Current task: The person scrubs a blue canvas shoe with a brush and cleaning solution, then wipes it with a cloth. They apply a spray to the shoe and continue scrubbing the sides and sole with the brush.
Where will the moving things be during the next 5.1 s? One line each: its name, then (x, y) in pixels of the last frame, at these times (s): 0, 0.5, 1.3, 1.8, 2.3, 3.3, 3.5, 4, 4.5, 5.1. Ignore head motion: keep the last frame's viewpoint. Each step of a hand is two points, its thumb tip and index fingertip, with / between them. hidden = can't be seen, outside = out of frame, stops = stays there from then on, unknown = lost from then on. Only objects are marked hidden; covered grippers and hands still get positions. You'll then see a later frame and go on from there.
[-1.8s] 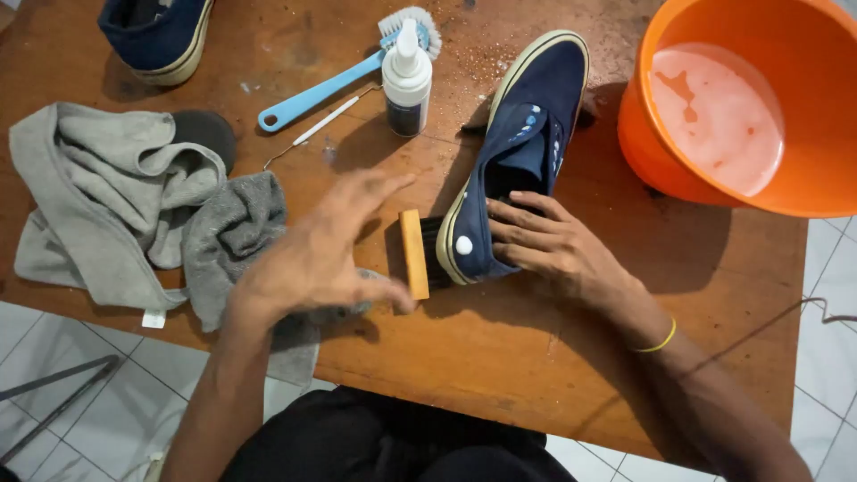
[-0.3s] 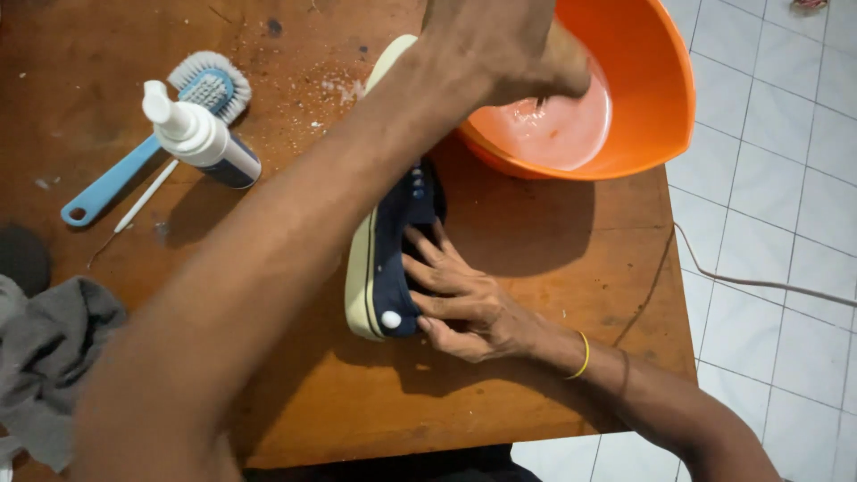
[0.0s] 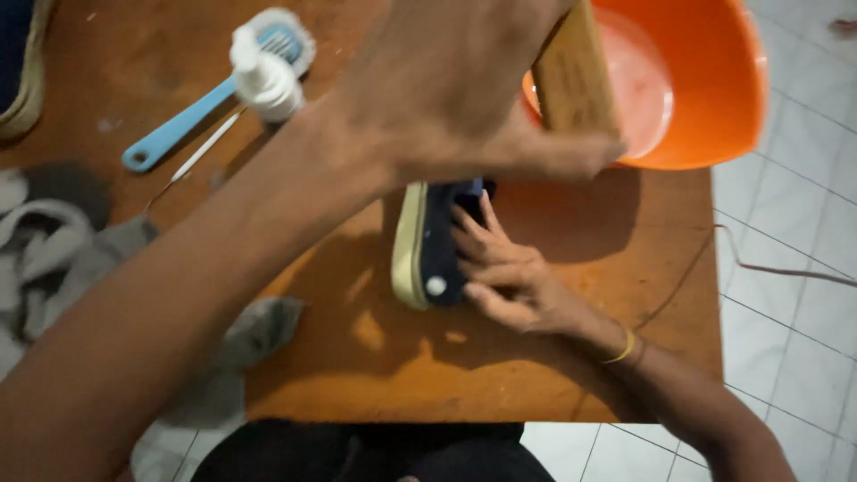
wooden scrub brush: (576, 78) (415, 285) (417, 283) (424, 299) (437, 325) (391, 248) (432, 290) (324, 212) (422, 297) (361, 256)
blue canvas shoe: (439, 221) (446, 153) (440, 148) (433, 146) (432, 146) (415, 126) (409, 137) (409, 135) (413, 124) (414, 127)
left hand: (553, 173)/(536, 32) (460, 335)/(420, 219) (441, 245)/(402, 228) (446, 347)/(401, 288) (445, 361)/(448, 273) (459, 284)/(396, 183) (466, 320)/(460, 252) (395, 236)/(323, 149) (429, 385)/(463, 265) (417, 319)/(371, 184)
right hand: (468, 291)/(449, 277) (469, 280)/(428, 265) (468, 270)/(440, 234) (484, 272)/(430, 239) (487, 274)/(428, 244) (497, 258)/(428, 226) (498, 267)/(430, 220) (484, 265)/(413, 216) (495, 273)/(435, 229) (480, 264)/(428, 220)

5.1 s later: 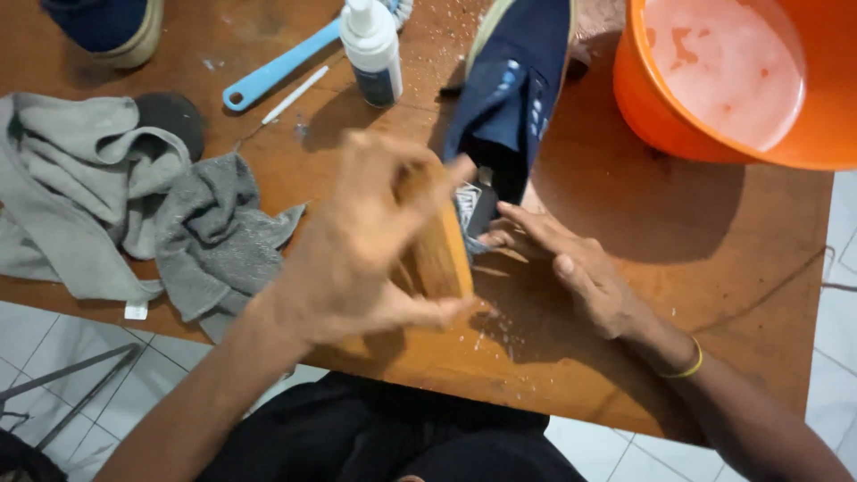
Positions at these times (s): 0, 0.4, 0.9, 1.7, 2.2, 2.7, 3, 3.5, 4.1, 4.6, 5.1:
wooden scrub brush: (439, 234) (437, 247) (462, 284) (387, 216) (503, 306) (462, 208) (479, 246) (486, 206) (482, 202) (493, 297) (483, 233)
blue canvas shoe: (509, 110) (495, 114) (492, 110) (496, 123) (527, 116) (545, 115) stops
left hand: (483, 305)/(465, 162) (480, 308)/(456, 199) (485, 314)/(483, 236) (435, 280)/(391, 187) (483, 380)/(545, 253) (495, 274)/(468, 156) (515, 310)/(511, 168) (522, 277)/(510, 151) (522, 267)/(514, 148) (501, 363)/(554, 243) (526, 291)/(491, 203)
right hand: (559, 260)/(503, 207) (550, 268)/(493, 215) (561, 262)/(506, 221) (547, 255)/(501, 216) (531, 277)/(523, 273) (519, 272)/(507, 259) (521, 274)/(507, 267) (521, 273)/(504, 265) (518, 278)/(511, 271) (526, 280)/(497, 273) (521, 276)/(496, 260)

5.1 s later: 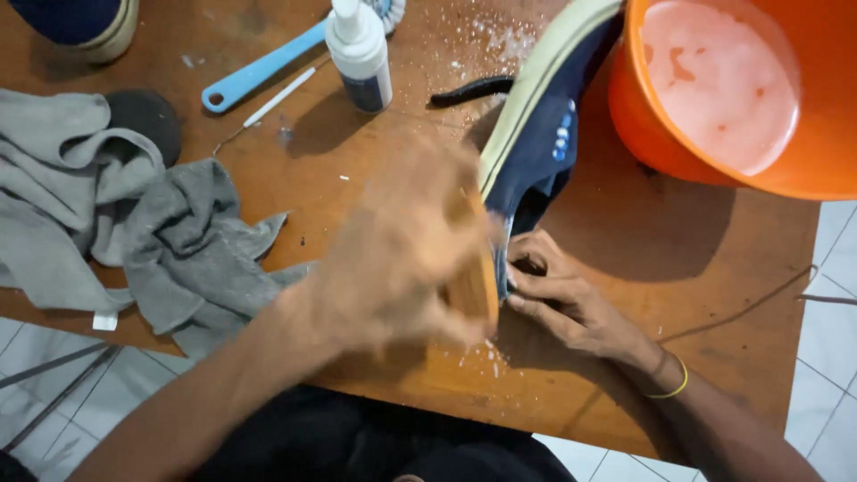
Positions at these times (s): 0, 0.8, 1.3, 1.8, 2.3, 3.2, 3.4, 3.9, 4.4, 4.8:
wooden scrub brush: (473, 261) (479, 315) (389, 178) (380, 235) (373, 245) (345, 203) (376, 210) (511, 263) (541, 237) (547, 222)
blue canvas shoe: (540, 134) (539, 133) (527, 148) (524, 150) (498, 148) (477, 154) (467, 157) (475, 138) (488, 126) (485, 113)
left hand: (516, 323)/(482, 230) (506, 387)/(512, 302) (317, 134)/(427, 136) (328, 190)/(422, 205) (328, 203)/(419, 222) (272, 192)/(363, 172) (323, 234)/(378, 155) (535, 346)/(547, 210) (571, 311)/(545, 188) (575, 298)/(582, 181)
right hand: (512, 300)/(486, 283) (525, 301)/(483, 272) (492, 316)/(482, 258) (479, 322)/(490, 264) (447, 307)/(486, 201) (436, 295)/(435, 254) (493, 315)/(503, 274) (525, 302)/(520, 269) (532, 318)/(529, 221) (534, 314)/(567, 237)

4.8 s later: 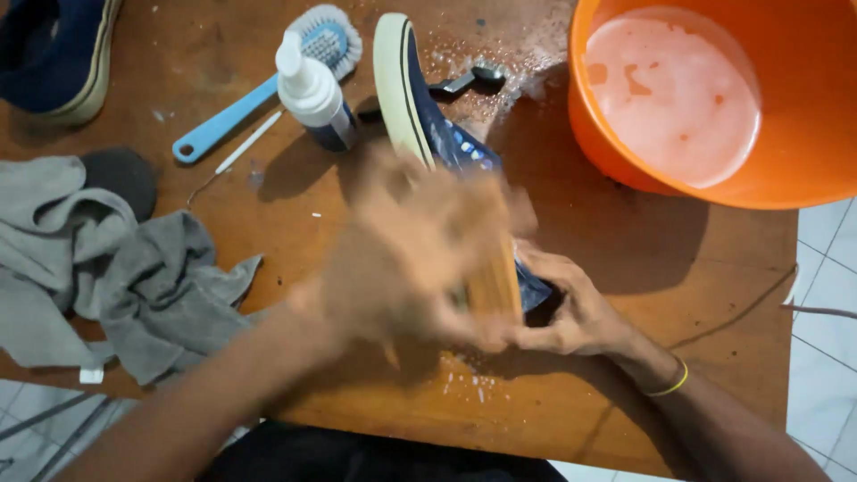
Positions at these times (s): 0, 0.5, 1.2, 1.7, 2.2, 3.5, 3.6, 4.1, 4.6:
wooden scrub brush: (491, 261) (499, 299) (510, 289) (482, 206) (788, 76) (669, 86) (600, 156) (497, 274) (499, 239)
blue canvas shoe: (442, 145) (447, 170) (452, 157) (477, 150) (478, 217) (471, 221) (498, 284) (455, 156) (455, 151)
left hand: (522, 339)/(525, 217) (538, 380)/(522, 247) (549, 361)/(532, 246) (541, 263)/(486, 144) (847, 129)/(731, 70) (702, 141)/(671, 39) (651, 237)/(616, 88) (542, 330)/(515, 259) (556, 319)/(513, 214)
right hand: (511, 339)/(532, 263) (504, 348)/(494, 299) (517, 349)/(489, 295) (501, 333)/(530, 267) (496, 333)/(500, 261) (488, 332)/(523, 298) (481, 333)/(501, 294) (497, 344)/(490, 265) (500, 341)/(496, 274)

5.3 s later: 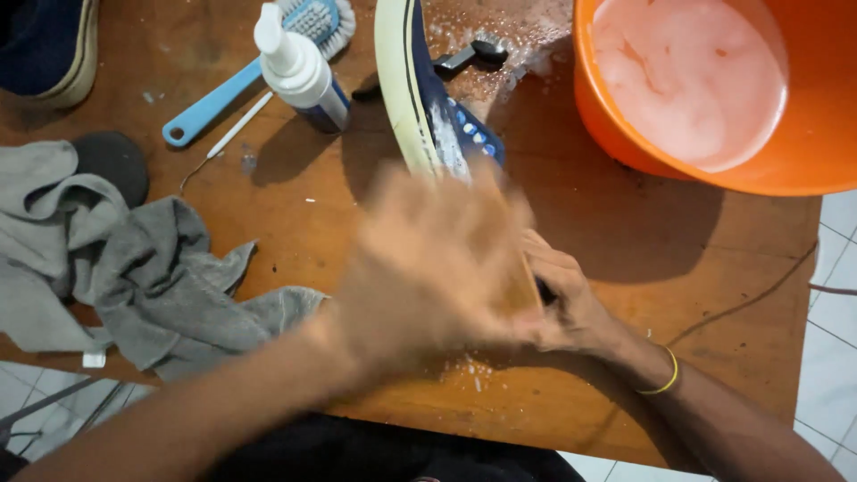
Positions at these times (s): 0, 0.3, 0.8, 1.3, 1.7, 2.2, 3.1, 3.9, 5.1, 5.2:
wooden scrub brush: (509, 254) (470, 200) (513, 274) (450, 159) (480, 181) (517, 303) (440, 163) (469, 220) (490, 176) (453, 96)
blue canvas shoe: (446, 137) (465, 140) (458, 149) (476, 153) (485, 148) (466, 153) (479, 164) (447, 124) (464, 262) (444, 192)
left hand: (575, 327)/(513, 199) (543, 244)/(477, 143) (569, 337)/(539, 224) (526, 212)/(453, 84) (559, 244)/(488, 139) (550, 380)/(551, 258) (505, 221)/(450, 86) (507, 291)/(497, 180) (509, 258)/(505, 153) (484, 167)/(441, 44)
right hand: (502, 331)/(506, 293) (473, 333)/(484, 275) (507, 397)/(493, 262) (482, 382)/(498, 248) (458, 335)/(498, 269) (474, 334)/(507, 257) (466, 327)/(507, 237) (482, 326)/(501, 255) (464, 315)/(496, 274) (470, 325)/(490, 253)

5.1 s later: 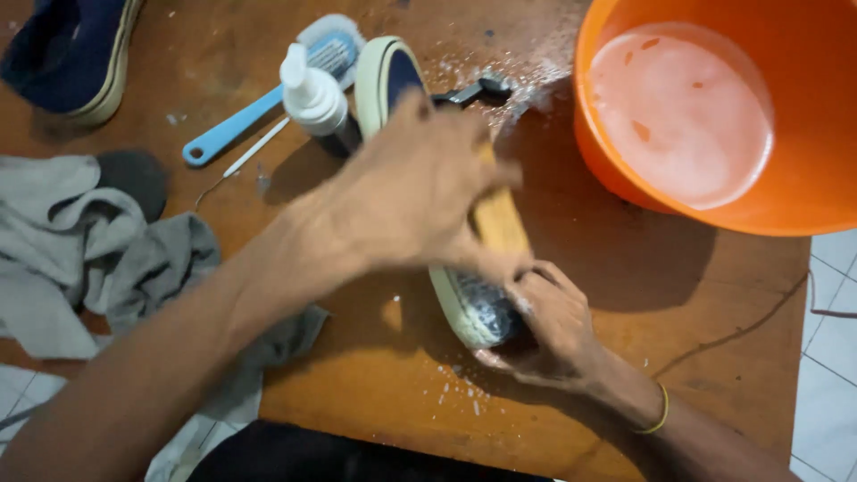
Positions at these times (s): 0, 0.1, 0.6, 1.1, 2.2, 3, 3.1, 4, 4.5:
wooden scrub brush: (495, 208) (463, 135) (490, 220) (474, 187) (467, 282) (487, 307) (449, 194) (451, 212) (496, 311)
blue canvas shoe: (469, 288) (452, 222) (472, 306) (461, 266) (439, 168) (451, 173) (470, 184) (463, 181) (449, 177)
left hand: (512, 286)/(509, 186) (490, 200)/(454, 87) (526, 286)/(478, 173) (500, 248)/(483, 143) (491, 372)/(506, 248) (524, 385)/(529, 267) (493, 253)/(483, 134) (510, 275)/(459, 162) (540, 378)/(502, 260)
right hand: (468, 339)/(499, 300) (473, 349)/(494, 281) (470, 343)/(496, 290) (460, 345)/(490, 279) (462, 353)/(494, 280) (489, 370)/(508, 293) (461, 344)/(499, 271) (467, 347)/(500, 271) (515, 377)/(508, 273)

